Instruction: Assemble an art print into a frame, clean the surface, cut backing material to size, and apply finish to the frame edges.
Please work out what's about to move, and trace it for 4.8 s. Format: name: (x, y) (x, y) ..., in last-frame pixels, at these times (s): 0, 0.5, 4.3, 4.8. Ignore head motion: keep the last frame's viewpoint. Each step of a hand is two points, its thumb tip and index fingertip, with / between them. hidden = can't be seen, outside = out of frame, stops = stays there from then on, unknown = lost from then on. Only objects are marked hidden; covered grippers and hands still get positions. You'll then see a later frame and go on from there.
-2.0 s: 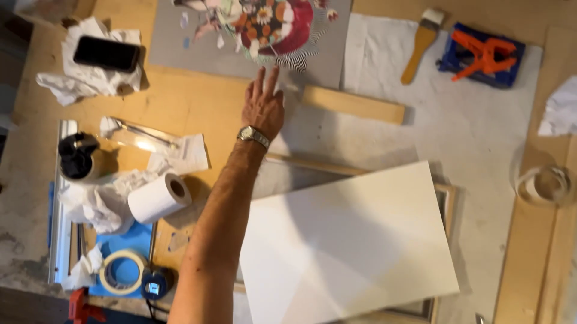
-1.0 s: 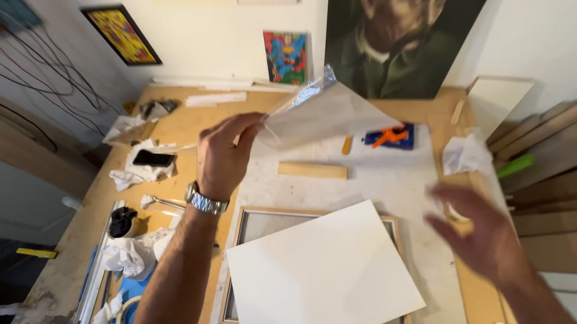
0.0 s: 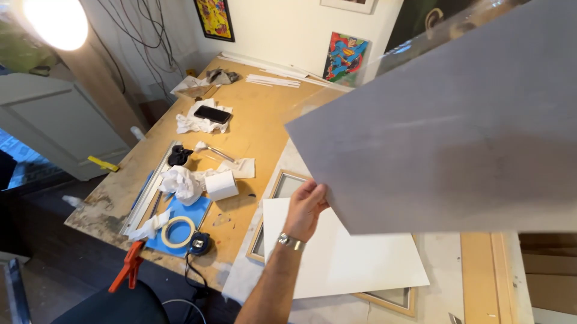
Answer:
gray art print with red lips collage: (451, 135) (475, 164) outside (483, 192)
clear plastic sleeve: (449, 128) (475, 159) (262, 113) (262, 113)
left hand: (318, 186)/(322, 177) (316, 154)/(318, 158) (431, 210)/(431, 210) (341, 183)/(355, 197)

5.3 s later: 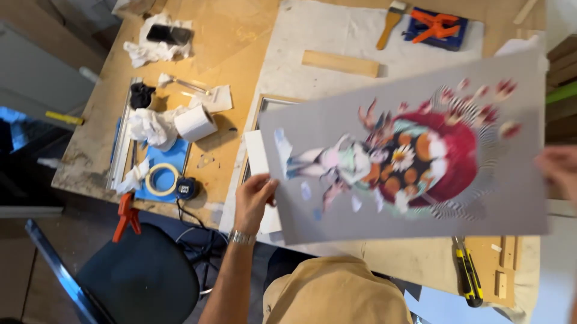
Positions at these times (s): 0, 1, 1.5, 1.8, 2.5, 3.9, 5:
gray art print with red lips collage: (401, 157) (337, 169) (336, 169) (337, 168) (341, 171) (330, 168) (336, 165)
left hand: (277, 181)/(274, 177) (256, 187)/(254, 186) (253, 186)/(251, 183) (264, 214)/(259, 207) (273, 244)/(260, 222) (268, 239)/(261, 224) (236, 132)/(247, 118)
right hand: (541, 174)/(543, 166) (424, 157)/(425, 154) (419, 154)/(420, 152) (421, 154)/(422, 152) (424, 199)/(433, 178) (431, 205)/(437, 192) (401, 95)/(393, 90)

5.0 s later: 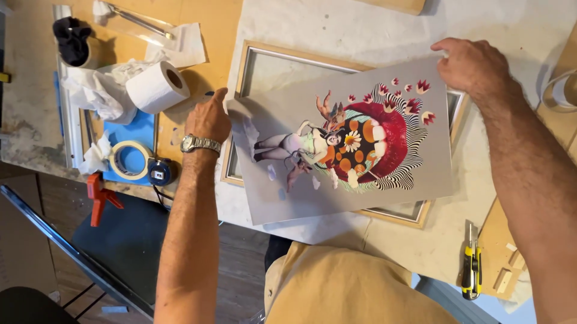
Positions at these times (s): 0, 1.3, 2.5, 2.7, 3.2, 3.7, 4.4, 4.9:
left hand: (209, 115)/(225, 88) (217, 109)/(228, 103) (265, 240)/(244, 218) (266, 237)/(247, 216) (263, 232)/(251, 215) (255, 233)/(248, 217) (228, 116)/(226, 91) (226, 108)/(232, 100)
right hand: (447, 61)/(435, 48) (449, 62)/(436, 56) (450, 218)/(467, 196) (446, 216)/(462, 196) (445, 213)/(456, 195) (450, 213)/(459, 197) (441, 80)/(445, 58) (443, 60)/(439, 56)

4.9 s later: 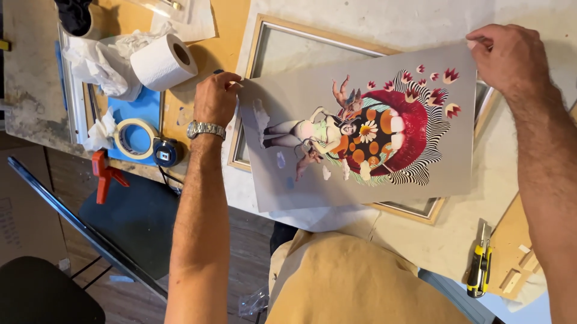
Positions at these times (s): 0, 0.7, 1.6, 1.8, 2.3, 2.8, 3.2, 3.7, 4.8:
right hand: (474, 45)/(470, 39) (473, 45)/(475, 46) (473, 55)/(474, 40) (473, 54)/(475, 42) (466, 54)/(466, 39) (465, 59)/(473, 36) (470, 60)/(477, 42) (473, 51)/(476, 49) (468, 49)/(476, 38)

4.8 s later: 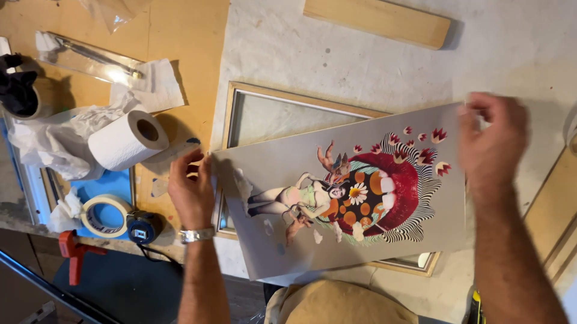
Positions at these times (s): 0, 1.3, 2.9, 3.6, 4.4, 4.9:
white wiping tissue: hidden hidden outside (404, 241) (367, 278) (525, 120)
left hand: (212, 161)/(204, 153) (262, 174)/(258, 166) (220, 235)/(210, 226) (361, 248)/(380, 222) (363, 284)/(358, 283) (320, 235)/(318, 214)
right hand: (455, 110)/(463, 100) (433, 134)/(451, 110) outside (426, 243)/(422, 216) (374, 277)/(378, 247) (497, 135)/(505, 136)

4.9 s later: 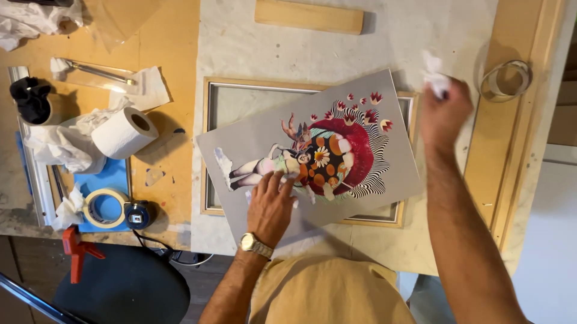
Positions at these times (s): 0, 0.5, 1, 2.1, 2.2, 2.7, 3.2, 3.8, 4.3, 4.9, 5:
white wiping tissue: (435, 75) (379, 72) (371, 81) (198, 137) (193, 136) (189, 127) (284, 179) (319, 137) (347, 155) (309, 165) (305, 158)
left hand: (296, 198)/(291, 179) (297, 195)/(292, 167) (296, 196)/(291, 168) (276, 221)/(272, 204) (271, 218)/(270, 204) (265, 219)/(266, 207) (216, 171)/(222, 159) (272, 190)/(273, 160) (300, 196)/(296, 164) (271, 185)/(266, 156) (271, 186)/(267, 157)
right hand: (420, 91)/(426, 91) (386, 92)/(378, 80) (386, 96)/(377, 86) (215, 146)/(201, 143) (211, 147)/(197, 144) (201, 131)/(198, 131) (306, 178)/(292, 165) (329, 146)/(323, 134) (356, 165)/(355, 155) (303, 180)/(295, 166) (298, 182)/(292, 166)

